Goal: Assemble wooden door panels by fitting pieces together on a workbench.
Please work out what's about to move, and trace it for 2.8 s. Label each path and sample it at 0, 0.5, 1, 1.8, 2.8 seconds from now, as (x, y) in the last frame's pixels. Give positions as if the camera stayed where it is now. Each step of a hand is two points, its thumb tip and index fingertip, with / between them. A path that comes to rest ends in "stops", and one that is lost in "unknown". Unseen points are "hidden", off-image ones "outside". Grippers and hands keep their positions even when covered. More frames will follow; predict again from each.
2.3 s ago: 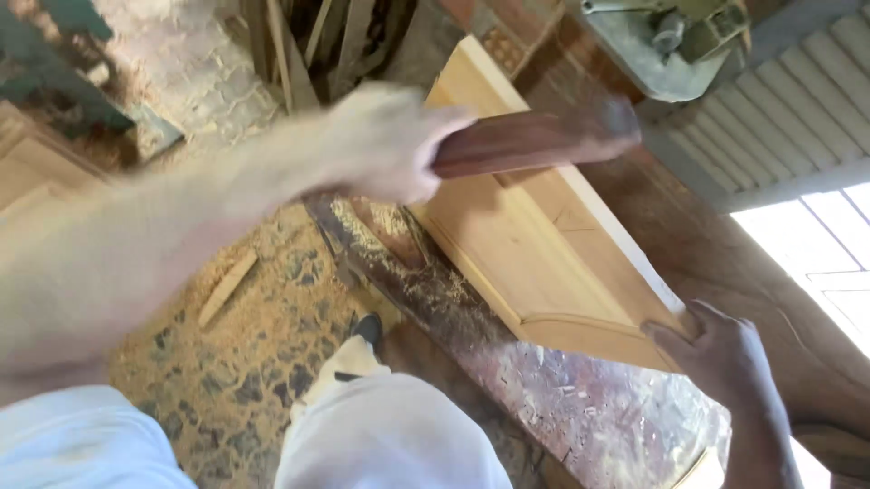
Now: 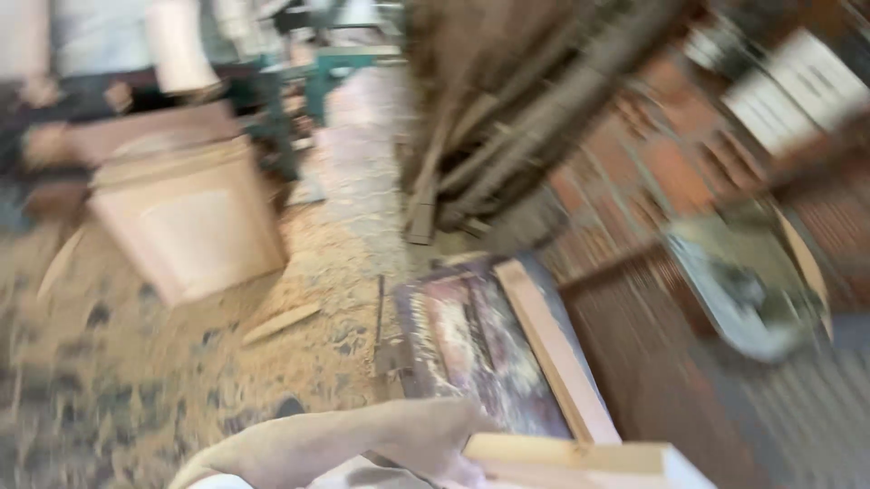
assembled light wooden panel door: (571, 465) (252, 378) (220, 319) (196, 277) (177, 218)
left hand: (470, 483)/(501, 459) (126, 441)/(152, 407) unknown

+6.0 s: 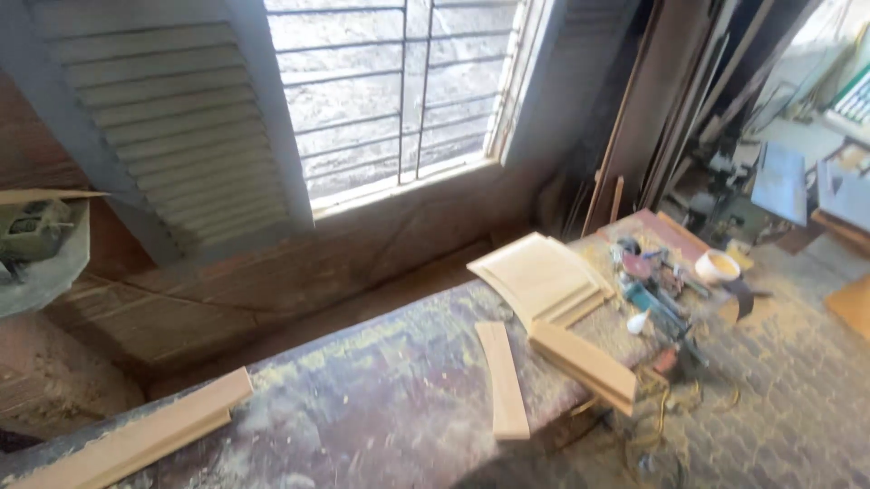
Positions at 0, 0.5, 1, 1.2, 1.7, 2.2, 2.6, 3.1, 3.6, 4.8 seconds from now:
dark reddish wooden bar: hidden hidden (437, 360) (477, 367) stops
convex arched wooden rail: (583, 359) (583, 359) (583, 359) (583, 359) (583, 359) (565, 347) (474, 362) (430, 400) (427, 388) (377, 376)

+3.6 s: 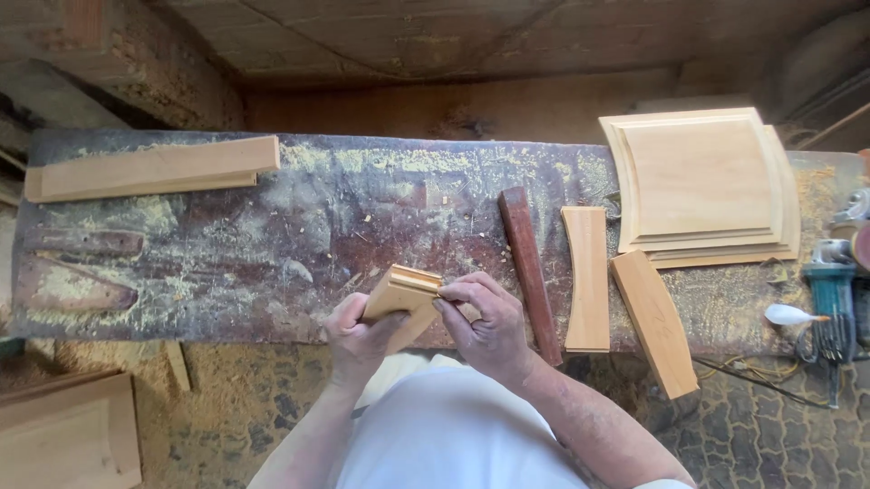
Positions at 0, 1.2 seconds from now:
convex arched wooden rail: (401, 307) (318, 282)
left hand: (406, 314)/(387, 309) (333, 295)/(325, 273)
right hand: (439, 303)/(443, 293) (366, 315)/(367, 297)

